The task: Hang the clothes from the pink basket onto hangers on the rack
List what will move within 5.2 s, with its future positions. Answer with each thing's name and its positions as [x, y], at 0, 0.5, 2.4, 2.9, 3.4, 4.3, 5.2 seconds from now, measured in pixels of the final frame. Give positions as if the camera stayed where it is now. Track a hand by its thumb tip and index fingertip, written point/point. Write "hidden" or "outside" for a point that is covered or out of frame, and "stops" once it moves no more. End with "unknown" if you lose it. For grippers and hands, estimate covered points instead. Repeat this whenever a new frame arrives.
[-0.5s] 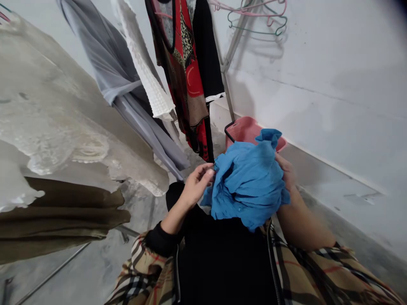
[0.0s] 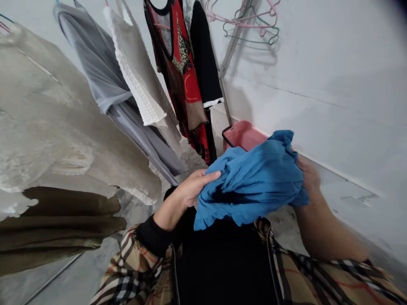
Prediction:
blue blouse: [251, 182] [218, 190] [189, 176] [201, 180] [224, 167] [199, 180] [201, 178]
pale pink wire hanger: hidden outside [285, 140] [253, 188] [271, 173] [223, 160] [203, 154]
left hand: [222, 173]/[226, 176] [200, 162]/[202, 165] [170, 144]/[180, 152] [190, 148]/[197, 153] [257, 215]/[253, 211] [167, 173]/[176, 169] [156, 173]/[158, 176]
right hand: [280, 145]/[269, 152] [252, 174]/[251, 176] [297, 162]/[281, 159] [250, 189]/[241, 196] [247, 169]/[241, 172] [253, 164]/[250, 159] [253, 158]/[248, 156]

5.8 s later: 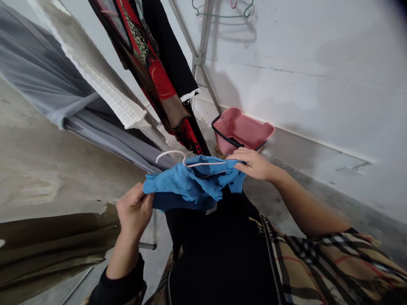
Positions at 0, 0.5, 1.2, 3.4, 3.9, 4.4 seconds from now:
blue blouse: [191, 184] [204, 178] [207, 180] outside stops
pale pink wire hanger: [186, 164] [196, 147] [201, 153] outside stops
left hand: [154, 186]/[156, 196] [138, 189]/[136, 182] [145, 198]/[148, 209] unknown
right hand: [232, 165]/[224, 162] [258, 154]/[248, 153] [253, 155]/[242, 150] unknown

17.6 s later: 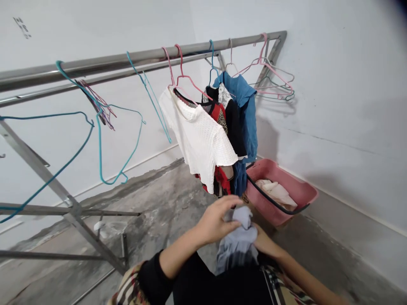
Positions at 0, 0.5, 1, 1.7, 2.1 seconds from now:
lavender-grey garment: [237, 241] [274, 196] [288, 180] [291, 189] [291, 189]
white knit short-sleeved top: [198, 140] [202, 141] [191, 135] [193, 150] [189, 146]
left hand: [238, 222]/[243, 206] [222, 125]/[195, 102] [210, 131]/[202, 136] [197, 151]/[197, 157] [194, 160]/[190, 167]

